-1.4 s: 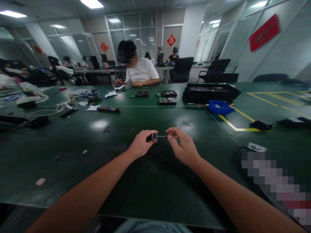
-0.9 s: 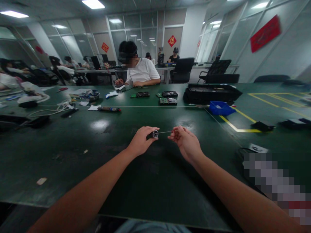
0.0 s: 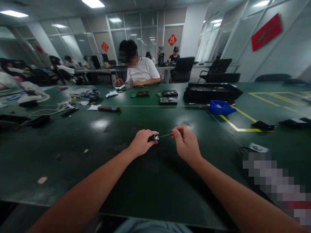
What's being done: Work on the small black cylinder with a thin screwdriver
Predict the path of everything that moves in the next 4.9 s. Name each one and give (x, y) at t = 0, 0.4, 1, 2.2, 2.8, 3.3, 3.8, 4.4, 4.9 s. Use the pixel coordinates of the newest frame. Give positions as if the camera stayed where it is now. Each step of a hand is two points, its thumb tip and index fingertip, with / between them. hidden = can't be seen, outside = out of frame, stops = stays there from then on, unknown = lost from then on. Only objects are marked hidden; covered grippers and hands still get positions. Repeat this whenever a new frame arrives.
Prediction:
small black cylinder with silver rim: (154, 138) (154, 137) (153, 139) (103, 126) hidden hidden (52, 133) (131, 126) (156, 141)
small round metal insert: (157, 138) (161, 145) (161, 145) hidden hidden hidden hidden hidden hidden
left hand: (157, 142)/(159, 134) (157, 142)/(158, 134) (161, 140)/(160, 138) (106, 120)/(108, 121) unknown

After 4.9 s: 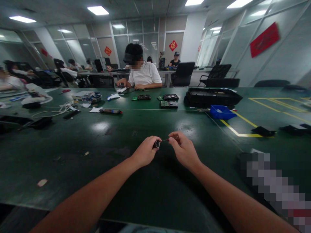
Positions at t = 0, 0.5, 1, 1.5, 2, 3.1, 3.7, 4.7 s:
left hand: (157, 148)/(162, 142) (156, 145)/(159, 137) (157, 145)/(160, 137) (155, 144)/(158, 135) (156, 144)/(159, 136) stops
right hand: (170, 136)/(169, 137) (174, 135)/(172, 135) (169, 136)/(175, 144) (169, 142)/(168, 140) (169, 139)/(166, 138) (175, 132)/(174, 134) (169, 136)/(173, 142) (175, 132)/(172, 135)

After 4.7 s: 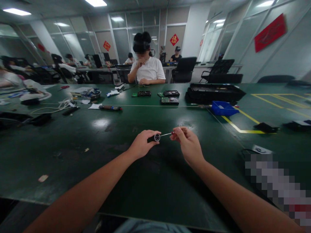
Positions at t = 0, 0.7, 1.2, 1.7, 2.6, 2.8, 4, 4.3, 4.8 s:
right hand: (176, 128)/(173, 131) (177, 128)/(175, 131) (172, 134)/(171, 130) (174, 131)/(173, 130) (171, 131)/(175, 138) (171, 132)/(174, 137) (177, 126)/(174, 130) (180, 126)/(178, 130) (177, 128)/(174, 131)

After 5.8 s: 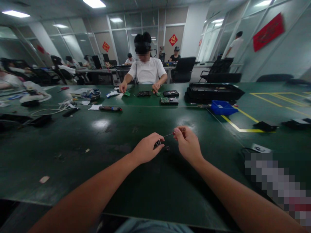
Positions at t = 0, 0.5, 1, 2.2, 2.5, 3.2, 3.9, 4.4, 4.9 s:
small black cylinder with silver rim: (157, 143) hidden hidden hidden hidden (48, 132) (146, 132) (156, 140) (154, 135)
left hand: (164, 145)/(165, 141) (166, 150)/(168, 147) (142, 120)/(142, 119) unknown

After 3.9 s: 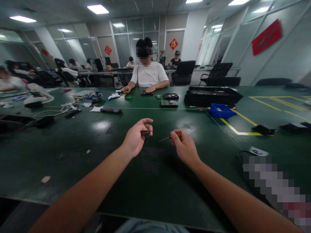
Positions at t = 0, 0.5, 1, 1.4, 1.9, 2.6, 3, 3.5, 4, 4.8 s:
small black cylinder with silver rim: (145, 134) (156, 142) (153, 137) (154, 136) (155, 138) (154, 138) (154, 138) (154, 137) (154, 139) (151, 132)
thin red-handled screwdriver: (169, 138) (169, 138) (168, 135) (168, 135) (169, 136) (168, 138) (168, 137) (171, 137) (169, 136) (173, 133)
small round metal insert: hidden hidden hidden hidden hidden hidden hidden hidden (157, 139) (166, 150)
left hand: (147, 131)/(151, 123) (157, 145)/(162, 138) (157, 141)/(158, 133) (157, 141)/(159, 133) (158, 142)/(161, 134) (158, 143)/(160, 135) (157, 142)/(159, 133) (157, 141)/(160, 133) (157, 143)/(160, 135) (156, 135)/(155, 127)
right hand: (172, 132)/(170, 136) (172, 133)/(170, 135) (175, 133)/(173, 132) (175, 131)/(173, 132) (173, 131)/(174, 138) (173, 134)/(170, 135) (174, 133)/(170, 135) (180, 128)/(178, 131) (175, 130)/(173, 132) (179, 130)/(177, 130)

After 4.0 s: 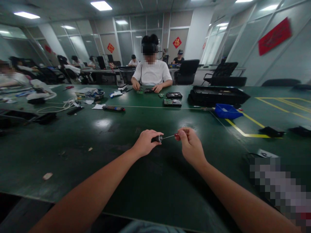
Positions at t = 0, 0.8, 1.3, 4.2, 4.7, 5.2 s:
small black cylinder with silver rim: (157, 138) (154, 131) (164, 144) (50, 130) (127, 120) (151, 133)
thin red-handled screwdriver: (174, 136) (179, 133) (180, 133) (173, 137) stops
small round metal insert: (160, 138) (170, 150) (167, 146) hidden hidden hidden
left hand: (161, 143)/(164, 135) (159, 134)/(159, 126) (168, 147)/(170, 142) (48, 125)/(49, 122) (129, 117)/(131, 109) (152, 134)/(155, 124)

